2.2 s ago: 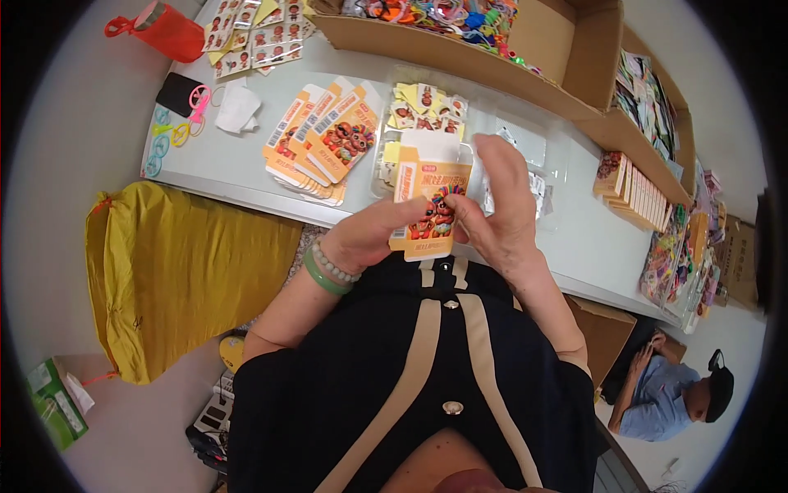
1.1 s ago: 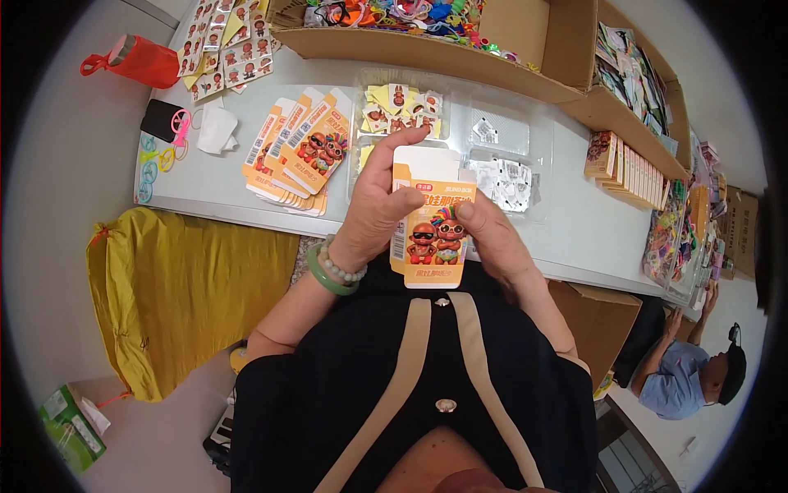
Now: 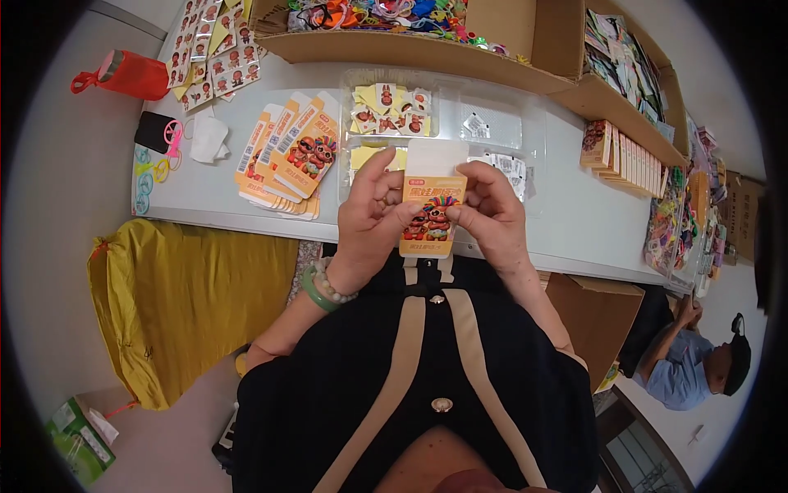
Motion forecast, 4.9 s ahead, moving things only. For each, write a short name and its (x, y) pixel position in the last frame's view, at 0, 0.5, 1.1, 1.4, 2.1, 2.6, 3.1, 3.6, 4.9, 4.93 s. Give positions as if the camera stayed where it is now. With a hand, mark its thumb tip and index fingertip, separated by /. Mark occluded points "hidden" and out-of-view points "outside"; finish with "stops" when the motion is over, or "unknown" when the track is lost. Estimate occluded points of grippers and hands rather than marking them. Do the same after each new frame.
orange cartoon carton: (431, 210) (438, 223) (440, 236) (435, 239) (430, 244) (456, 182) (430, 147) (439, 151) (404, 151) (402, 150)
light blue picture card: hidden hidden hidden hidden hidden hidden (621, 51) (596, 52) (403, 143) (401, 143)
left hand: (419, 206)/(414, 169) (431, 219)/(441, 187) (427, 227)/(435, 181) (423, 228)/(434, 186) (417, 227)/(427, 202) (419, 200)/(432, 172) (450, 171)/(447, 127) (455, 177)/(454, 151) (423, 175)/(423, 148) (418, 176)/(418, 147)
right hand: (452, 211)/(461, 170) (465, 215)/(465, 182) (460, 207)/(455, 200) (474, 222)/(453, 204) (460, 221)/(447, 208) (469, 205)/(467, 180) (604, 66)/(611, 58) (608, 61)/(608, 60) (492, 189)/(489, 180) (492, 186)/(489, 178)

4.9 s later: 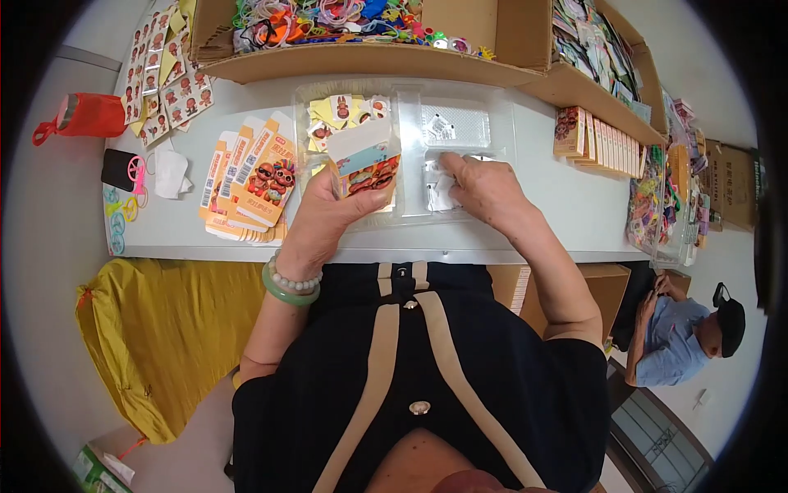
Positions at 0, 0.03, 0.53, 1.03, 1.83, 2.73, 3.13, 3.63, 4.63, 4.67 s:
orange cartoon carton: (364, 166) (362, 166) (371, 171) (398, 198) (290, 169) (367, 188) (369, 170) (379, 172) (384, 188) (385, 191)
light blue picture card: (362, 159) (360, 159) (370, 165) (411, 187) (286, 163) (343, 166) (366, 167) (379, 165) hidden hidden
small silver sachet: (451, 166) (451, 166) (463, 166) (425, 187) hidden hidden hidden hidden hidden hidden
small purple trinket: hidden hidden hidden hidden hidden hidden hidden (479, 46) (397, 192) (394, 190)
left hand: (385, 192)/(384, 160) (381, 192)/(379, 160) (386, 200)/(385, 165) (409, 220)/(409, 170) (314, 192)/(311, 156) (387, 219)/(386, 167) (384, 201)/(387, 165) (390, 200)/(391, 162) (403, 217)/(406, 179) (405, 220)/(408, 184)
right hand: (463, 188)/(458, 179) (462, 186)/(458, 178) (470, 167)/(464, 165) (446, 187)/(438, 174) (392, 190)/(388, 185) (414, 179)/(390, 172) (488, 49)/(479, 35) (474, 35)/(470, 30) (405, 181)/(386, 162) (408, 179)/(390, 161)

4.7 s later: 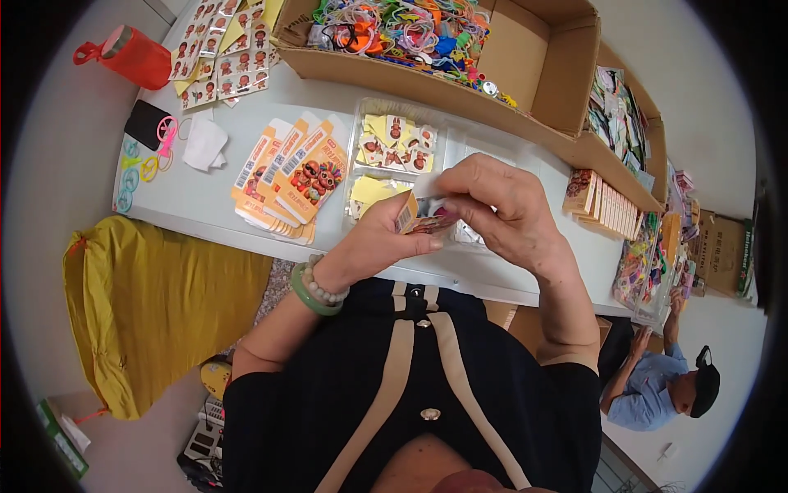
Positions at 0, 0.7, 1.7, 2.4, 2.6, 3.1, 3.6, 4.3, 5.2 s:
orange cartoon carton: (424, 214) (435, 256) (416, 282) (417, 292) (414, 292) (417, 295) (471, 233) (574, 188) (575, 191)
orange cartoon carton: (311, 176) (311, 176) (311, 176) (311, 176) (311, 176) (311, 176) (311, 176) (308, 178) (388, 224)
left hand: (438, 244)/(444, 213) (436, 288)/(438, 244) (411, 248)/(422, 247) (405, 269)/(417, 261) (400, 274)/(413, 260) (405, 290)/(417, 270) (421, 245)/(430, 222) (296, 189)/(277, 154) (360, 230)/(372, 212)
right hand: (456, 209)/(446, 190) (452, 254)/(437, 238) (439, 274)/(434, 255) (431, 275)/(428, 268) (433, 282)/(426, 268) (436, 283)/(427, 270) (494, 251)/(510, 214) (576, 200)/(583, 191) (407, 218)/(401, 203)

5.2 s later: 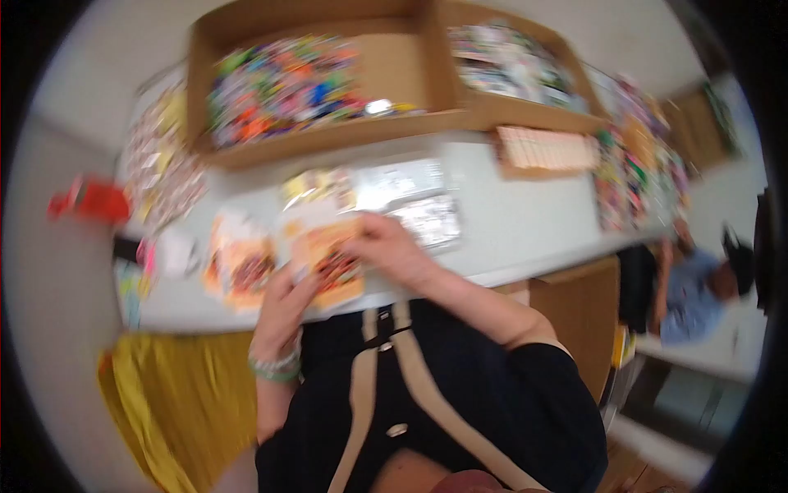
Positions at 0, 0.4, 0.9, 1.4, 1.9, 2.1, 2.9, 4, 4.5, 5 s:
orange cartoon carton: (327, 263) (354, 282) (343, 292) (341, 299) (355, 276) (363, 272) (365, 276) (369, 295) (369, 300) (360, 292)
left hand: (307, 277)/(316, 258) (311, 280)/(336, 248) (348, 302)/(347, 265) (297, 294)/(373, 269) (331, 252)/(347, 233) (359, 264)/(357, 235) (359, 282)/(335, 253) (369, 293)/(349, 245) (367, 290)/(357, 255) (346, 279)/(342, 265)
right hand: (341, 252)/(335, 241) (359, 273)/(345, 242) (357, 289)/(351, 283) (370, 280)/(348, 236) (380, 248)/(363, 242) (386, 249)/(373, 236) (388, 268)/(381, 239) (381, 271)/(376, 264) (400, 273)/(378, 265) (391, 274)/(373, 259)

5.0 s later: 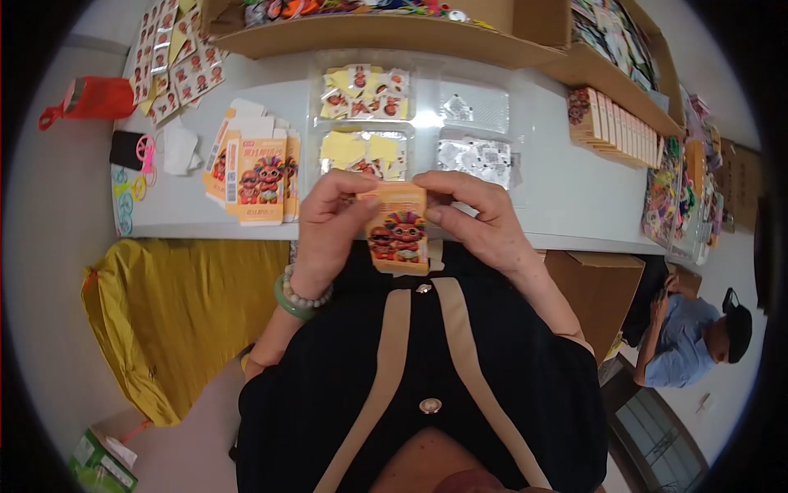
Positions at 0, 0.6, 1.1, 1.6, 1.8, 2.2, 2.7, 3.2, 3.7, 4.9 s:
orange cartoon carton: (398, 229) (418, 163) (420, 153) (421, 149) (412, 148) (409, 148) (425, 141) (412, 155) (381, 130) (414, 142)
pale gray card: hidden hidden (602, 28) (623, 33) (623, 26) (627, 20) (440, 116) (419, 146) hidden hidden
left hand: (379, 207)/(378, 189) (440, 186)/(445, 128) (436, 184)/(438, 137) (437, 180)/(435, 139) (433, 179)/(428, 138) (428, 177)/(426, 142) (443, 177)/(442, 135) (427, 192)/(436, 154) (404, 150)/(409, 124) (428, 169)/(430, 136)
right hand: (436, 212)/(419, 190) (461, 175)/(455, 155) (604, 48)/(610, 42) (633, 45)/(633, 47) (630, 46)/(635, 48) (633, 40)/(634, 37) (500, 112)/(486, 99) (475, 152)/(453, 131) (490, 59)/(479, 41) (469, 29)/(457, 24)

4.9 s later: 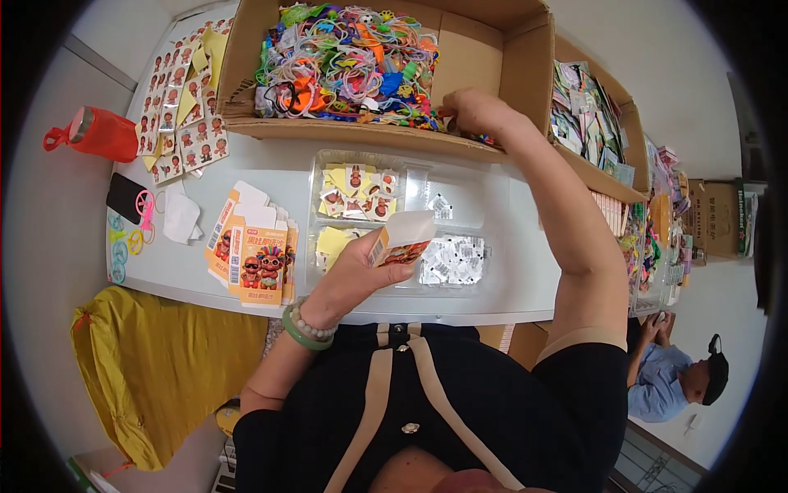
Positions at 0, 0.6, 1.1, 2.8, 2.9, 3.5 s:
orange cartoon carton: (401, 243) (393, 238) (397, 262) (396, 252) (397, 252) (397, 272)
round shiny toy: hidden (475, 107) (386, 230) hidden hidden hidden
left hand: (413, 269)/(415, 236) (403, 263)/(404, 231) (414, 286)/(419, 248) (409, 282)/(407, 243) (410, 282)/(408, 243) (406, 304)/(413, 260)
right hand: (454, 122)/(443, 116) (484, 109)/(480, 103) (417, 222)/(395, 206) (459, 242)/(461, 241) (461, 241)/(463, 240) (438, 269)/(434, 254)

